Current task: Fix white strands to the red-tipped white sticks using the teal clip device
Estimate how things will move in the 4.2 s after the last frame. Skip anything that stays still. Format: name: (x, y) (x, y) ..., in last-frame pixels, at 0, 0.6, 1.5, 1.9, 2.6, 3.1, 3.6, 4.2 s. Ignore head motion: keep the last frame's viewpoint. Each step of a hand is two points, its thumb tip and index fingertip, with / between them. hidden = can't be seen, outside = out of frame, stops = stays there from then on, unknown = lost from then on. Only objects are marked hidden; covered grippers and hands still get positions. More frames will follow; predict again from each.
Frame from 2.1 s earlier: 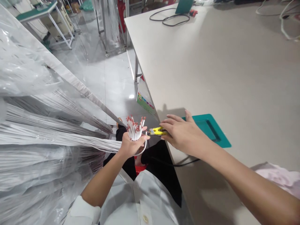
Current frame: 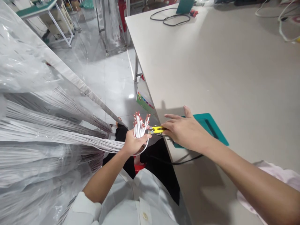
bundle of red-tipped white sticks: (140, 128) (135, 129) (130, 137) (130, 134) (130, 136) (129, 136) (131, 137) (136, 140)
left hand: (151, 135)/(149, 127) (147, 135)/(144, 127) (142, 146)/(143, 137) (142, 143)/(140, 142) (141, 140)/(141, 138) (139, 138)/(139, 137) (142, 147)/(142, 149) (145, 150)/(142, 151)
right hand: (165, 129)/(164, 132) (159, 135)/(159, 122) (143, 142)/(140, 144) (144, 141)/(139, 135) (142, 143)/(139, 149) (142, 143)/(138, 140) (144, 143)/(141, 144) (147, 148)/(142, 149)

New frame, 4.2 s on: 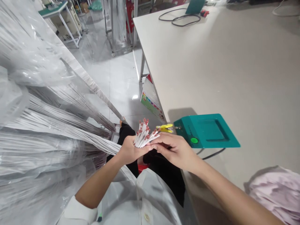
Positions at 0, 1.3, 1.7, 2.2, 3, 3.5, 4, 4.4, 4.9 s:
bundle of red-tipped white sticks: (143, 137) (129, 134) (131, 134) (133, 135) (140, 137) (135, 136) (136, 138) (138, 138) (135, 138)
left hand: (153, 147)/(150, 148) (146, 142)/(146, 144) (148, 141)/(149, 143) (148, 139)/(149, 141) (151, 141)/(152, 142) (150, 142)/(150, 142) (150, 144)/(150, 143) (151, 145)/(151, 146) (149, 146)/(149, 144)
right hand: (155, 144)/(150, 146) (149, 139)/(146, 140) (154, 139)/(148, 138) (160, 146)/(154, 146) (156, 138)/(153, 142) (156, 136)/(155, 142) (154, 141)/(153, 143) (156, 140)/(156, 145) (163, 137)/(154, 142)

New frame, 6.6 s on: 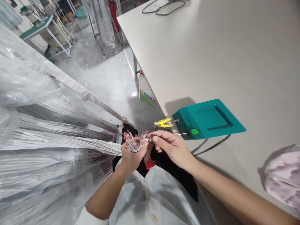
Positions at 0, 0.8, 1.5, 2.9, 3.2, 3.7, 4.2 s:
bundle of red-tipped white sticks: (135, 143) (138, 141) (137, 142) (133, 144) (136, 144) (135, 145) (141, 144)
left hand: (146, 142)/(147, 141) (147, 142)/(148, 143) (147, 142)/(148, 141) (145, 142)/(144, 145) (147, 143)/(146, 143) (144, 144)/(145, 143) (149, 147)/(148, 135)
right hand: (153, 137)/(149, 137) (156, 142)/(151, 139) (154, 143)/(149, 141) (151, 141)/(149, 137) (150, 140)/(146, 142) (148, 140)/(150, 145) (153, 142)/(152, 147)

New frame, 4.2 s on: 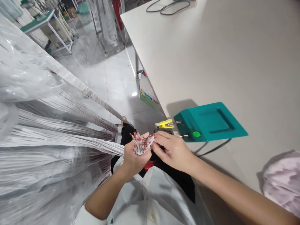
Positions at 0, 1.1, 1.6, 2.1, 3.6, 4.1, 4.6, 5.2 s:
bundle of red-tipped white sticks: (142, 144) (144, 145) (145, 142) (140, 124) (138, 124) (138, 127) (139, 129) (129, 131)
left hand: (149, 148)/(149, 135) (152, 149)/(155, 146) (153, 147)/(153, 144) (153, 131)/(151, 125) (150, 131)/(147, 124) unknown
right hand: (155, 143)/(153, 148) (158, 140)/(158, 145) (155, 142)/(156, 148) (179, 125)/(171, 118) (164, 131)/(160, 120) (167, 123)/(158, 128) (150, 136)/(147, 136) (149, 136)/(149, 138)

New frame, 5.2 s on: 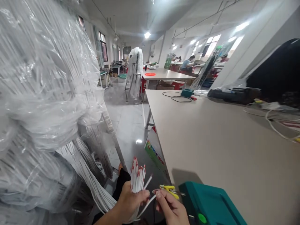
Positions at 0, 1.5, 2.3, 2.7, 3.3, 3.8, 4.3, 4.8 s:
bundle of red-tipped white sticks: (138, 178) (146, 189) (145, 193) (135, 185) (136, 185) (141, 192) (144, 198) (145, 200)
left hand: (150, 189)/(148, 194) (152, 198)/(152, 196) (152, 202)/(151, 203) (151, 201)/(149, 205) (152, 199)/(152, 205) (152, 200)/(152, 206) (152, 206)/(153, 212) (155, 207)/(155, 210)
right hand: (156, 193)/(154, 197) (155, 197)/(154, 198) (158, 200)/(154, 198) (154, 200)/(152, 199) (155, 196)/(152, 196) (157, 196)/(152, 200) (160, 207)/(154, 205) (157, 202)/(153, 207)

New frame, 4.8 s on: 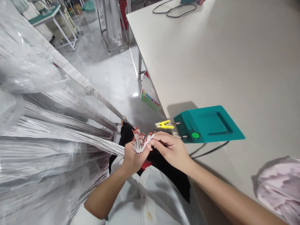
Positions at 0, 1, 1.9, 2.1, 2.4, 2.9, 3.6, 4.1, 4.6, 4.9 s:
bundle of red-tipped white sticks: (141, 142) (140, 140) (141, 141) (142, 140) (144, 141) (143, 129) (148, 123) (145, 124) (138, 131) (139, 136)
left hand: (150, 144)/(151, 146) (149, 144)/(150, 145) (150, 145)/(153, 146) (151, 144)/(151, 135) (151, 146)/(153, 144) (153, 137)/(152, 130) (156, 131)/(155, 127) (155, 131)/(152, 125) (149, 140)/(151, 130) (148, 147)/(149, 148)
right hand: (151, 141)/(148, 145) (154, 143)/(150, 138) (154, 140)/(155, 144) (156, 138)/(153, 142) (157, 141)/(155, 147) (174, 124)/(170, 121) (171, 123)/(172, 128) (167, 126)/(162, 115) (151, 138)/(148, 138) (148, 138)/(149, 141)

